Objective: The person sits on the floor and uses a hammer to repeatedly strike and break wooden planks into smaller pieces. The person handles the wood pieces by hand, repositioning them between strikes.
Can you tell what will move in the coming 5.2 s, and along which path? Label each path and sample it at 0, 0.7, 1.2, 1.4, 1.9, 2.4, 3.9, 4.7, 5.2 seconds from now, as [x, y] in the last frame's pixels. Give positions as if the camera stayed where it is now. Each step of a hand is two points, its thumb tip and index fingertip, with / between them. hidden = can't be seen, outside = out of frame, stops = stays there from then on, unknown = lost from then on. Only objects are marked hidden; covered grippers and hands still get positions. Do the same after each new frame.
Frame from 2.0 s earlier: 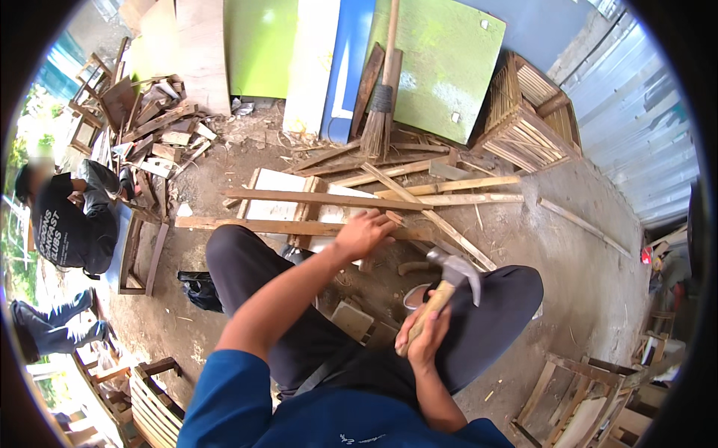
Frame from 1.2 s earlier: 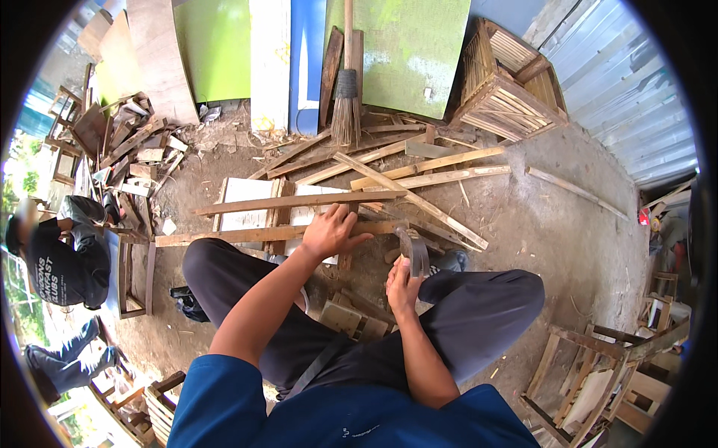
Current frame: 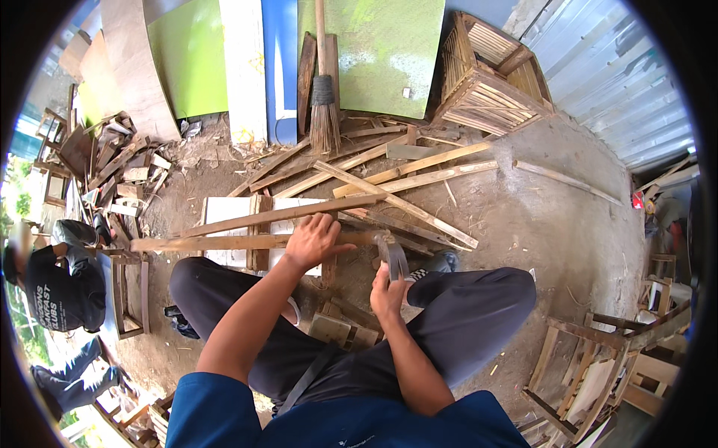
claw hammer with wooden handle: [392, 261] [424, 265] [407, 261] [414, 295] [406, 297] [388, 265] [383, 250] [414, 257] [470, 260]
left hand: [352, 248]/[331, 232] [353, 247]/[331, 230] [352, 250]/[329, 232] [352, 249]/[329, 233] [353, 250]/[331, 235] [353, 248]/[331, 232] [355, 247]/[332, 227] [350, 247]/[328, 228] [333, 255]/[320, 228]
right hand: [377, 266]/[375, 267] [419, 269]/[399, 275] [394, 263]/[385, 269] [402, 292]/[385, 285] [391, 286]/[381, 281] [384, 272]/[379, 280] [377, 256]/[378, 268] [414, 254]/[398, 266] [459, 254]/[464, 246]

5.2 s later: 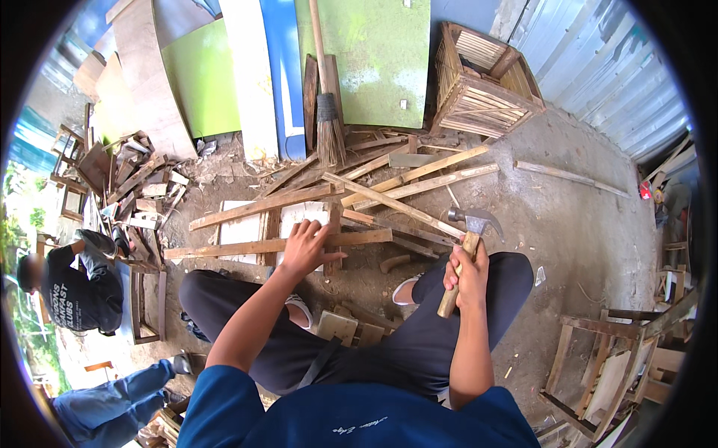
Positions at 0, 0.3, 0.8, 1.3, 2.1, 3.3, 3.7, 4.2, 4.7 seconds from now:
claw hammer with wooden handle: [467, 249] [464, 246] [401, 280] [401, 289] [405, 283] [385, 254] [381, 253] stops
long brown wooden slat: [278, 245] [293, 241] [313, 235] [319, 250] [313, 246] [297, 232] [294, 233] [294, 234] [290, 227]
left hand: [341, 254]/[328, 230] [319, 245]/[317, 229] [332, 229]/[318, 241] [342, 245]/[324, 262] [328, 240]/[312, 261] [314, 234]/[289, 243] [312, 234]/[289, 243] [311, 234]/[287, 244] [298, 231]/[271, 242]
right hand: [456, 243]/[461, 237] [453, 251]/[453, 233] [402, 290]/[379, 278] [401, 299]/[374, 291] [407, 293]/[385, 285] [382, 247]/[369, 248] [380, 245]/[365, 245] [393, 247]/[370, 268] [382, 256]/[373, 277]

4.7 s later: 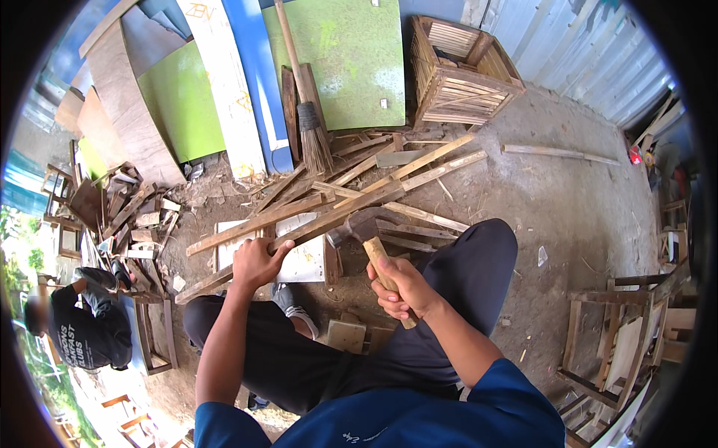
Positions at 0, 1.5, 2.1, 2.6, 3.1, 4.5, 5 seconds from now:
claw hammer with wooden handle: [378, 258] [368, 251] [365, 250] [397, 221] [410, 217] [401, 229] [402, 197]
long brown wooden slat: [286, 241] [281, 236] [282, 235] [290, 206] [264, 207] [281, 213] [296, 206]
left hand: [294, 244]/[269, 258] [292, 238]/[267, 245] [292, 235]/[267, 243] [294, 212]/[276, 237] [273, 203]/[246, 229] [294, 215]/[266, 226] [322, 197]/[289, 217]
right hand: [380, 259]/[375, 281] [374, 250]/[362, 276] [371, 251]/[362, 279] [397, 224]/[387, 249] [404, 228]/[408, 240] [406, 234]/[401, 254] [399, 197]/[392, 219]

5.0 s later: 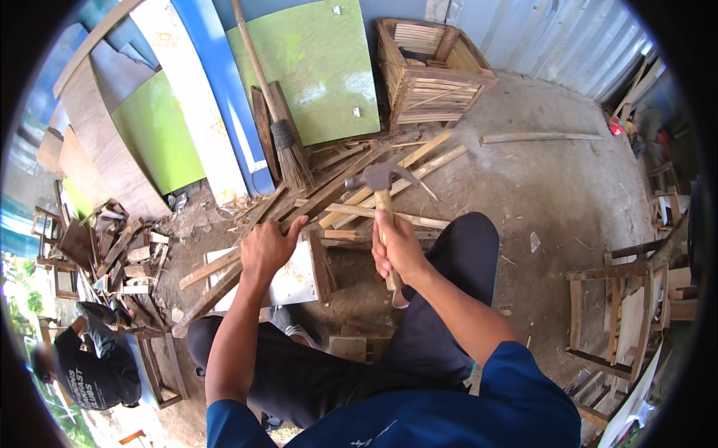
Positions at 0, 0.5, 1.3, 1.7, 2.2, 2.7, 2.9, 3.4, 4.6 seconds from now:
claw hammer with wooden handle: [384, 208] [380, 218] [352, 228] [355, 232] [365, 234] [422, 233] [434, 213] [445, 211] [437, 218]
long brown wooden slat: [280, 230] [268, 210] [307, 198] [314, 198] [328, 197] [331, 200] [338, 211] [324, 234] [315, 254]
left hand: [304, 218]/[275, 241] [293, 208]/[274, 220] [335, 203]/[319, 208] [340, 201]/[324, 199] [350, 207]/[333, 205] [356, 200]/[339, 190] [359, 204]/[357, 201] [345, 239]/[343, 215] [338, 257]/[335, 240]
right hand: [380, 209]/[376, 232] [371, 231]/[381, 242] [351, 247]/[367, 246] [354, 248]/[370, 248] [364, 249]/[378, 252] [414, 213]/[415, 226] [441, 192]/[430, 210] [458, 187]/[443, 204] [443, 190]/[432, 208]

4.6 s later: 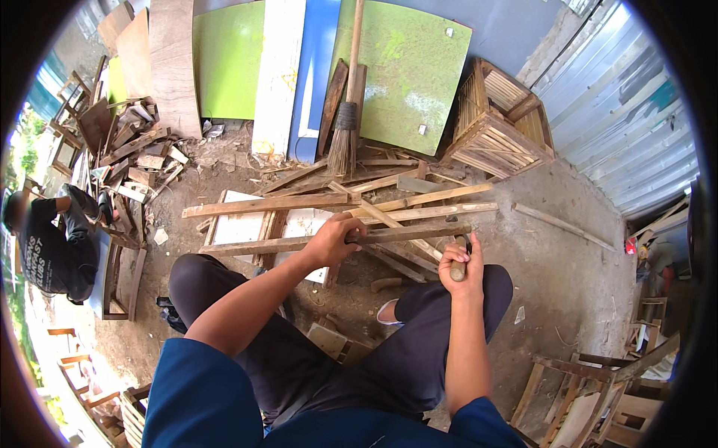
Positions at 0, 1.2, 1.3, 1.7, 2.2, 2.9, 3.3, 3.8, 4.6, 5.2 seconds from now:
claw hammer with wooden handle: [460, 255] [463, 259] [464, 258] [458, 264] [479, 280] [499, 281] [510, 233] [519, 219] [511, 217] [500, 214]
long brown wooden slat: [337, 239] [324, 247] [324, 247] [333, 246] [326, 225] [319, 235] stops
pale wooden slat: [395, 225] [395, 225] [395, 225] [395, 225] [395, 225] [395, 225] [395, 225] [395, 225] [400, 233] [454, 247]
left hand: [357, 250]/[361, 234] [365, 251]/[359, 246] [363, 248]/[356, 243] [353, 246]/[350, 233] [305, 236]/[310, 216] [326, 263]/[332, 252] [382, 254]/[386, 248] [381, 199]/[371, 205] [378, 214]/[373, 223] [377, 206]/[374, 208]
right hand: [475, 233]/[460, 244] [476, 237]/[468, 253] [476, 237]/[468, 253] [473, 242]/[465, 259] [495, 269]/[483, 277] [509, 273]/[498, 279] [519, 223]/[514, 226] [527, 212]/[525, 217] [519, 209]/[519, 215] [509, 205]/[502, 209]

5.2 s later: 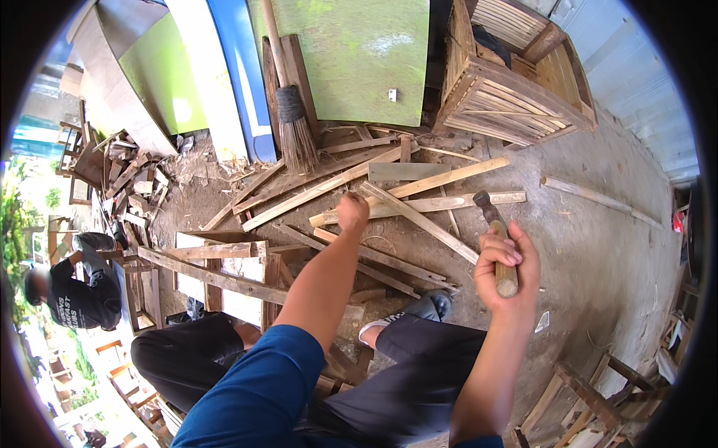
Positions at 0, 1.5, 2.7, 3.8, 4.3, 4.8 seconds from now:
claw hammer with wooden handle: [498, 239] [519, 256] [513, 243] [467, 255] [410, 245] [448, 219]
wooden slat with short dark crosspiece nailed on: [320, 188] [337, 184] [351, 166] outside outside outside
left hand: [359, 199]/[358, 200] [400, 161]/[386, 149] [388, 127]/[392, 136] [101, 240]/[167, 296] [138, 232]/[224, 294] [200, 193]/[269, 256]
right hand: [515, 223]/[501, 230] [530, 240]/[516, 249] [526, 220]/[516, 234] [424, 261]/[432, 251] [354, 260]/[359, 237] [401, 226]/[414, 206]

